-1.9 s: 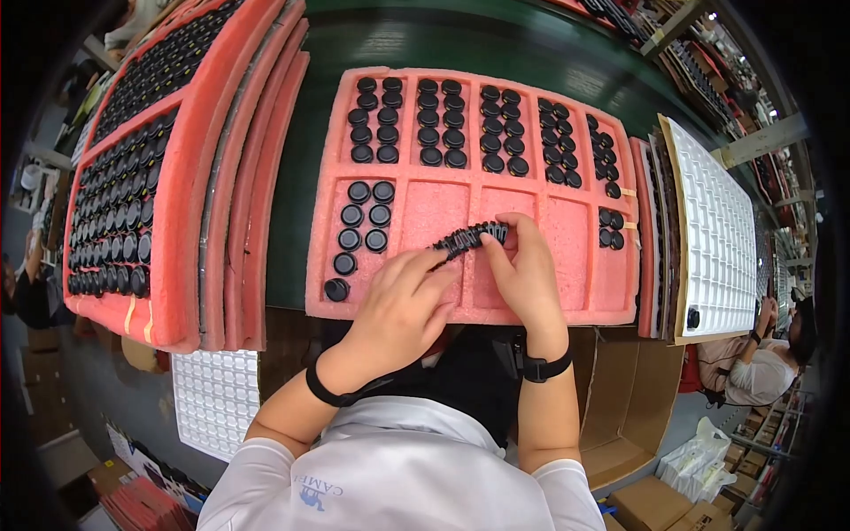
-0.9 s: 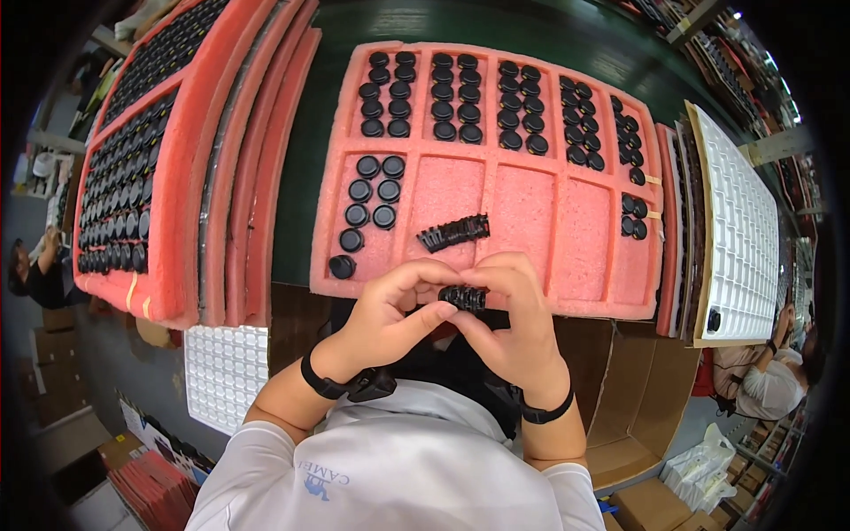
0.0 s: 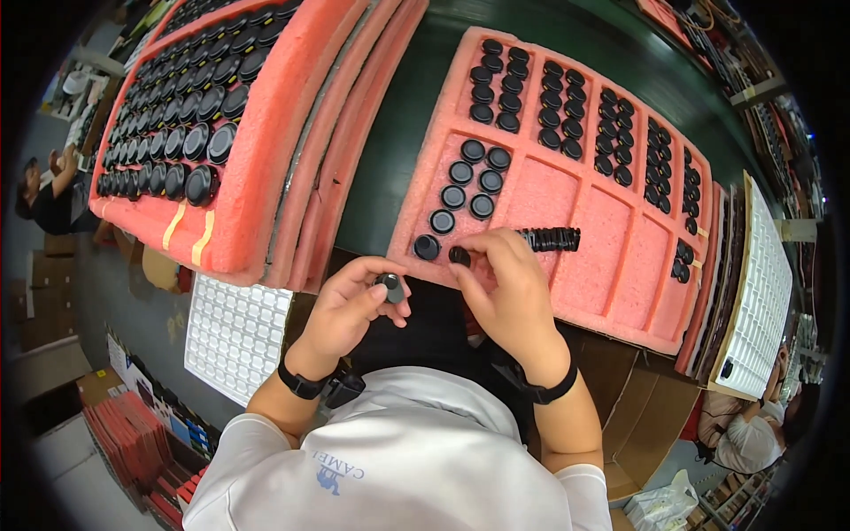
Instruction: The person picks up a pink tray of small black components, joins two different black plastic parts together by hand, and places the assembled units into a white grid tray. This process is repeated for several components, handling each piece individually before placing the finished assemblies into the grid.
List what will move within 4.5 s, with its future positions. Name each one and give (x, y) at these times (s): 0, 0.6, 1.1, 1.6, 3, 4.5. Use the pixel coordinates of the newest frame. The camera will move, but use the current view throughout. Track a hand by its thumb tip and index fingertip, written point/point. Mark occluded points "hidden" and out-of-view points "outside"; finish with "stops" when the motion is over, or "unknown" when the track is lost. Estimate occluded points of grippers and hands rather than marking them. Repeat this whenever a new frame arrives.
short stack of black oval parts: (390, 287) (406, 299) (464, 324) (479, 340) (492, 358) (493, 358)
black oval part with white logo: (460, 256) (470, 292) (558, 341) (576, 360) (548, 371) (545, 368)
round black cap: (442, 222) (455, 295) (505, 331) (519, 344) (527, 367) (529, 367)
left hand: (385, 289)/(401, 277) (445, 304)/(451, 265) (499, 351)/(509, 312) (514, 361)/(522, 321) (512, 388)/(524, 344) (515, 386)/(527, 345)
right hand: (468, 267)/(471, 248) (470, 304)/(481, 278) (572, 329)/(544, 310) (583, 352)/(561, 332) (567, 349)/(552, 332) (554, 370)/(540, 362)

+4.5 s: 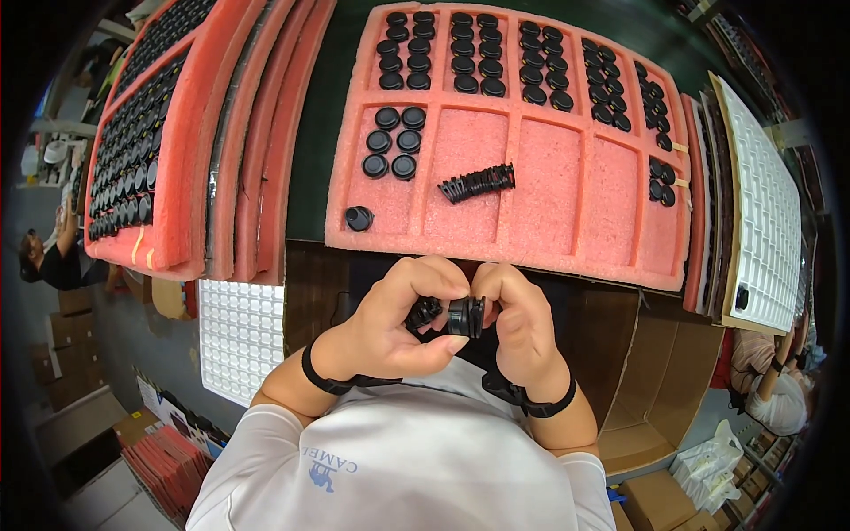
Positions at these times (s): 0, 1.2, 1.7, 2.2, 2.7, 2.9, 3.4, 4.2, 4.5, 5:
short stack of black oval parts: (424, 313) (453, 287) (444, 284) (460, 278) (363, 262) (328, 259) (354, 267) (408, 283) (410, 291) (406, 261)
black oval part with white logo: (478, 316) (760, 273) (747, 266) stops
round black cap: (460, 317) (754, 272) (744, 268) stops
black oval part with white logo: hidden hidden hidden (478, 279) (415, 231) (407, 183) (405, 252) (491, 287) (505, 290) (502, 273)
round black cap: (404, 166) (404, 166) (404, 166) (404, 166) (404, 166) (404, 166) (389, 255) (443, 286) (446, 295) (450, 250)
left hand: (457, 342)/(453, 293) (454, 307)/(462, 275) (445, 301)/(452, 272) (457, 292)/(463, 261) (368, 275)/(373, 242) (330, 261)/(341, 241) (367, 262)/(385, 249) (433, 299)/(447, 268) (442, 313)/(447, 270) (446, 273)/(447, 237)
right hand: (489, 317)/(486, 313) (750, 271)/(755, 270) (749, 266)/(755, 264) (492, 294)/(496, 268) (417, 243)/(420, 224) (410, 193)/(410, 175) (403, 263)/(405, 233) (523, 265)/(478, 264) (534, 270)/(492, 265) (525, 260)/(496, 248)

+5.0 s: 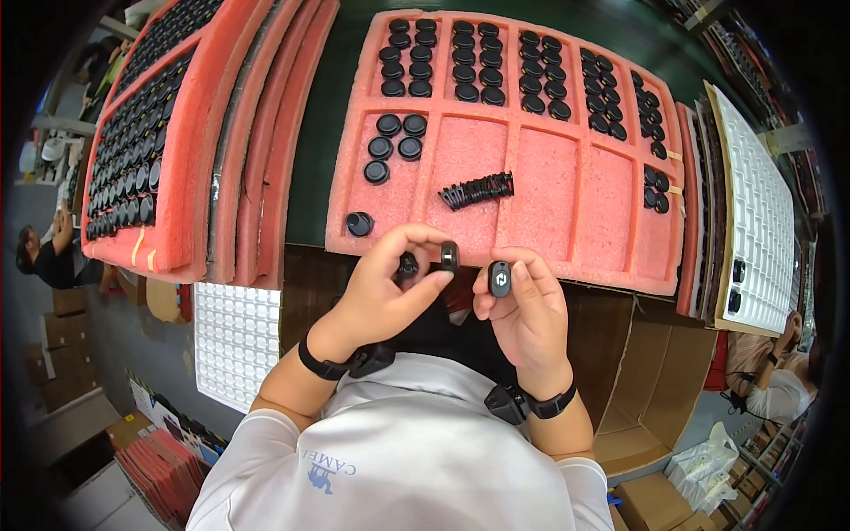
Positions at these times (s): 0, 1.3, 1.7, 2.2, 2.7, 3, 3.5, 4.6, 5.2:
short stack of black oval parts: (405, 267) hidden hidden hidden hidden hidden hidden hidden (341, 291)
black oval part with white logo: (499, 279) (468, 307) (472, 306) (480, 314) (482, 313) (478, 311) (477, 303) (473, 307) (408, 252)
round black cap: (449, 256) (438, 230) stops
left hand: (445, 279)/(445, 244) (462, 328)/(471, 282) (470, 330)/(471, 285) (477, 337)/(477, 290) (477, 330)/(478, 288) (475, 329)/(475, 285) (470, 322)/(474, 282) (467, 327)/(472, 282) (383, 295)/(379, 263)
right hand: (522, 266)/(494, 254) (497, 295)/(488, 288) (467, 312)/(479, 317) (481, 305)/(486, 320) (478, 303)/(492, 318) (485, 301)/(485, 314) (477, 308)/(482, 316) (487, 308)/(465, 303) (411, 268)/(414, 245)

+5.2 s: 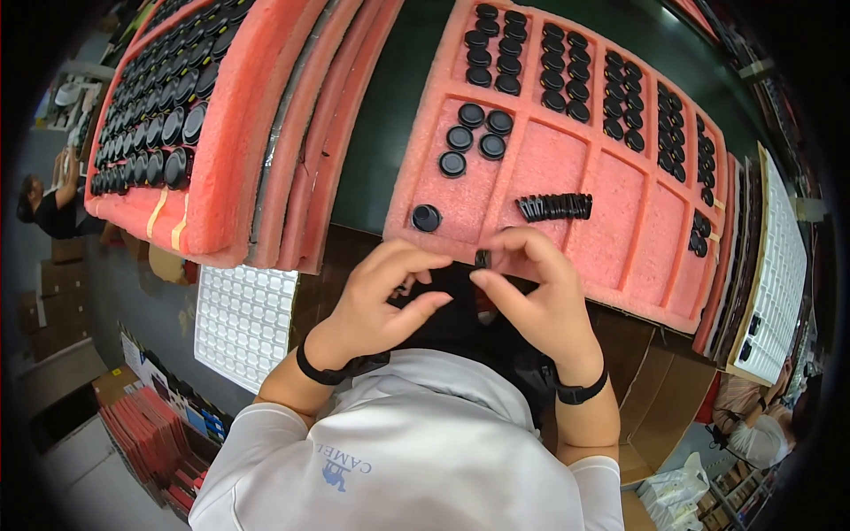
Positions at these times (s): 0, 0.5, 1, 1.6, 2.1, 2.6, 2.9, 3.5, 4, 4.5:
short stack of black oval parts: (401, 289) (363, 270) (370, 257) (447, 286) (470, 302) (483, 324) (487, 325) (488, 326) (490, 316) (483, 303)
black oval part with white logo: (482, 259) (459, 239) (436, 219) (556, 302) (593, 335) (588, 356) (593, 356) (589, 369) (574, 349) (595, 353)
round black cap: (425, 218) (425, 218) (435, 230) (497, 295) (520, 313) (526, 342) (530, 344) (531, 351) (543, 338) (553, 332)
left hand: (446, 300)/(449, 265) (397, 259)/(397, 248) (415, 262)/(408, 225) (486, 314)/(489, 269) (503, 329)/(510, 285) (510, 357)/(515, 316) (511, 364)/(516, 318) (507, 366)/(518, 321) (511, 353)/(514, 309) (498, 323)/(505, 291)
right hand: (483, 276)/(489, 252) (455, 184)/(466, 162) (442, 239)/(450, 220) (555, 280)/(524, 267) (590, 302)/(546, 289) (548, 326)/(532, 301) (561, 330)/(544, 309) (573, 335)/(544, 304) (526, 354)/(540, 313) (523, 334)/(539, 307)

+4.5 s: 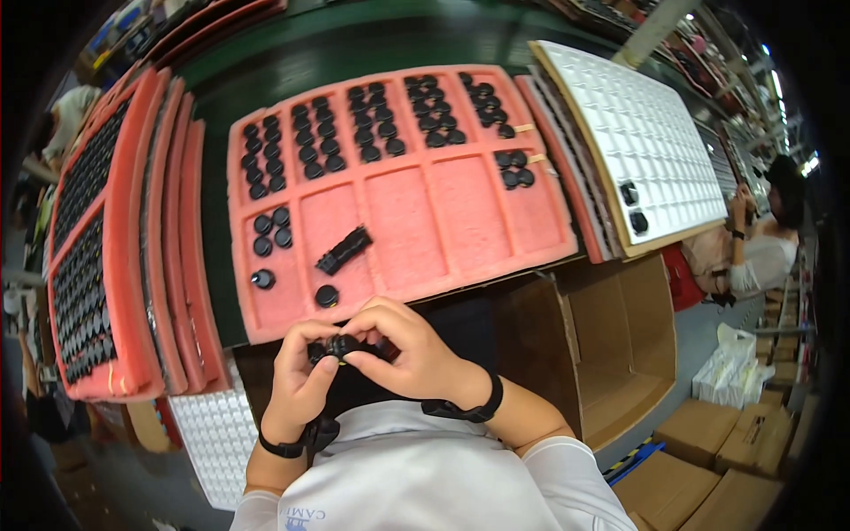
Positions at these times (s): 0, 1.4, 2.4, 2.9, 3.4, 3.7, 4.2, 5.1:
short stack of black oval parts: (317, 352) (347, 357) (322, 344) (287, 336) (270, 339) (258, 340) (276, 348) (310, 367)
black oval part with white logo: (349, 345) (567, 60) (552, 53) stops
round black cap: (337, 346) (563, 63) (551, 55) stops
round black cap: (263, 279) (263, 279) (263, 279) (262, 278) (279, 313) (279, 312) (309, 339) (336, 365)
left hand: (337, 360)/(333, 335) (354, 369)/(351, 349) (333, 355)/(331, 333) (294, 343)/(296, 324) (284, 339)/(283, 335) (273, 335)/(270, 330) (297, 347)/(292, 322) (337, 381)/(336, 340)
right hand: (354, 359)/(350, 333) (563, 55)/(570, 62) (356, 271)/(342, 259) (284, 287)/(274, 272) (288, 291)/(279, 275) (293, 316)/(277, 299) (310, 310)/(308, 317) (370, 331)/(352, 328)

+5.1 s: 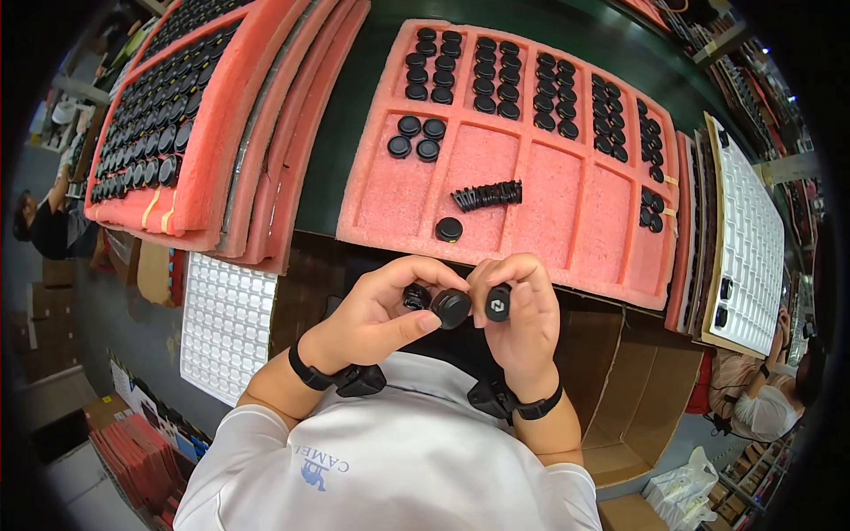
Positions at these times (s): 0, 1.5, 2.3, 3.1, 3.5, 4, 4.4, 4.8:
short stack of black oval parts: (416, 297) (419, 301) (420, 302) (414, 290) (412, 269) (428, 282) (473, 303) (484, 264)
round black cap: (450, 308) (449, 310) (445, 313) (443, 295) (470, 260) (585, 312) (699, 376) (753, 326)
black oval part with white logo: (498, 303) (465, 310) (478, 310) (460, 294) (484, 263) (592, 316) (700, 379) (756, 329)
left hand: (442, 325)/(457, 282) (446, 335)/(441, 289) (443, 340)/(443, 294) (444, 322)/(439, 276) (432, 289)/(436, 255) (441, 298)/(444, 268) (485, 319)/(487, 293) (492, 276)/(496, 260)
right hand: (513, 292)/(487, 278) (471, 296)/(462, 282) (492, 286)/(471, 276) (458, 311)/(464, 279) (484, 280)/(495, 248) (587, 328)/(602, 310) (691, 390)/(707, 378) (751, 337)/(760, 328)

